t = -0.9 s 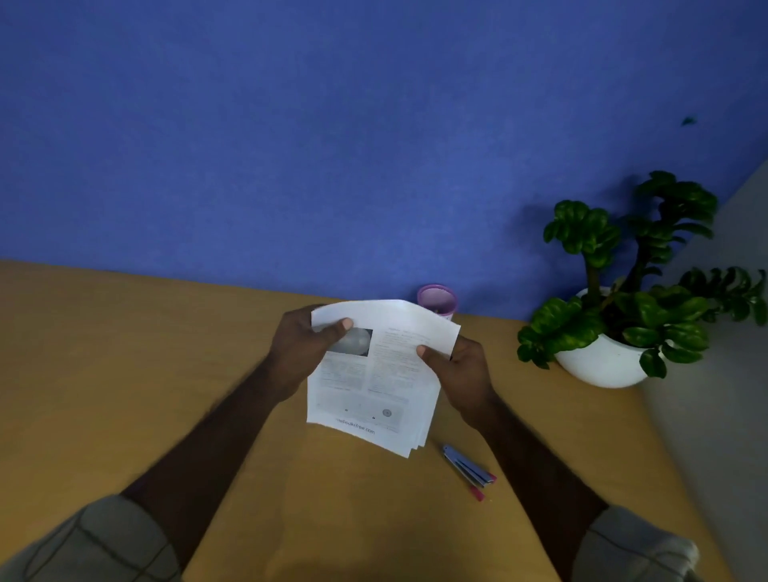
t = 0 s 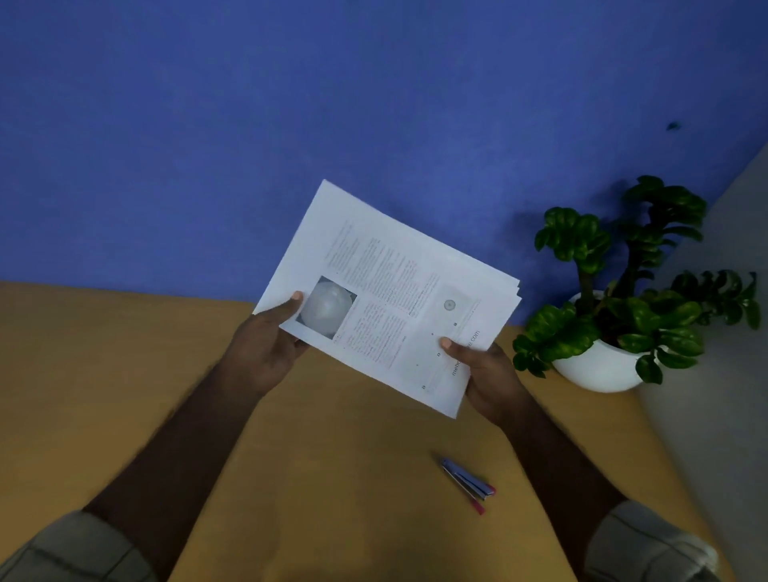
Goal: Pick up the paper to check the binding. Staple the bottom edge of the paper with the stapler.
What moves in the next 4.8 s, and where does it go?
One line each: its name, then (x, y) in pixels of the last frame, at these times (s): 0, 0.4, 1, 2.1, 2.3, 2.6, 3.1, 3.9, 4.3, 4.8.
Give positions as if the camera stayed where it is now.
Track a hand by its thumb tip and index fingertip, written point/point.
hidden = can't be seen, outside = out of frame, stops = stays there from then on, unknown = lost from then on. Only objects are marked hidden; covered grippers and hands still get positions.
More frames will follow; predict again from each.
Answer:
stack of printed white paper: (386, 300) (377, 363) (362, 380) (364, 375) (369, 377) (375, 378) (390, 390) (367, 398) (328, 383) (327, 409)
left hand: (304, 299)/(311, 287) (317, 343)/(320, 332) (323, 388)/(317, 372) (321, 383)/(315, 376) (318, 379)/(314, 373) (321, 347)/(318, 344) (361, 323)/(361, 298) (328, 318)/(342, 327) (316, 311)/(322, 321) (336, 332)/(337, 347)
right hand: (443, 347)/(444, 318) (437, 374)/(435, 358) (403, 438)/(414, 409) (416, 411)/(413, 397) (424, 413)/(429, 403) (427, 380)/(470, 342) (404, 358)/(401, 349) (401, 393)/(398, 378) (448, 383)/(448, 376) (470, 472)/(434, 449)

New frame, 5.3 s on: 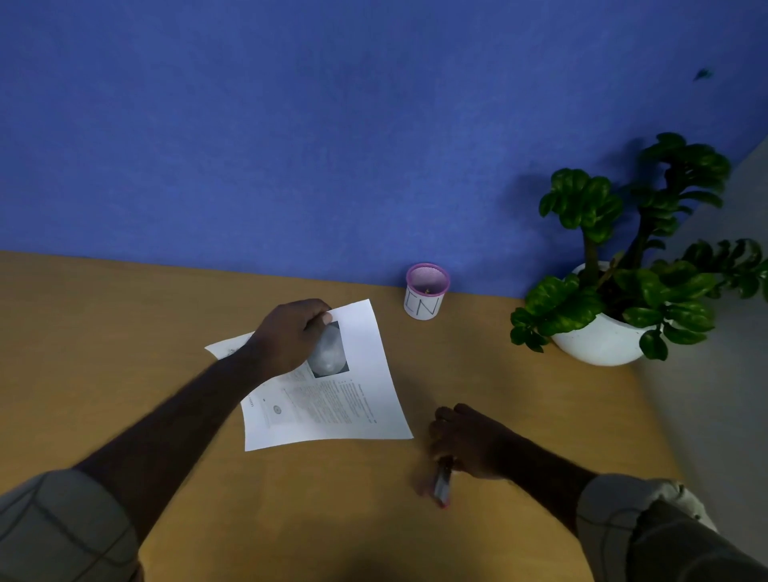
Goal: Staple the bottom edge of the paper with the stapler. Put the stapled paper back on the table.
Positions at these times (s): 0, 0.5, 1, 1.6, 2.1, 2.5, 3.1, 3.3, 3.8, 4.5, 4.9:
stack of printed white paper: (314, 384) (308, 367) (327, 343) (353, 332) (370, 325) (370, 332) (349, 348) (342, 351) (330, 361) (370, 340) (370, 322)
pink and silver stapler: (444, 476) (448, 331) (495, 282) (602, 229) (618, 215) (595, 225) (527, 269) (502, 313) (481, 432) (481, 457) (481, 457)
left hand: (324, 314)/(328, 329) (319, 293)/(323, 306) (346, 251)/(345, 270) (388, 215)/(382, 238) (413, 198)/(399, 230) (413, 215)/(405, 229) (378, 243)/(374, 259) (362, 258)/(363, 270) (319, 291)/(323, 306) (312, 272)/(333, 281) (317, 263)/(333, 268)
right hand: (446, 463)/(432, 454) (439, 348)/(428, 329) (485, 248)/(423, 274) (469, 252)/(455, 252) (462, 256)/(446, 244) (464, 246)/(448, 246) (468, 265)/(462, 261) (458, 293)/(467, 300) (457, 396)/(474, 401) (421, 404)/(428, 347) (411, 355)/(406, 333)

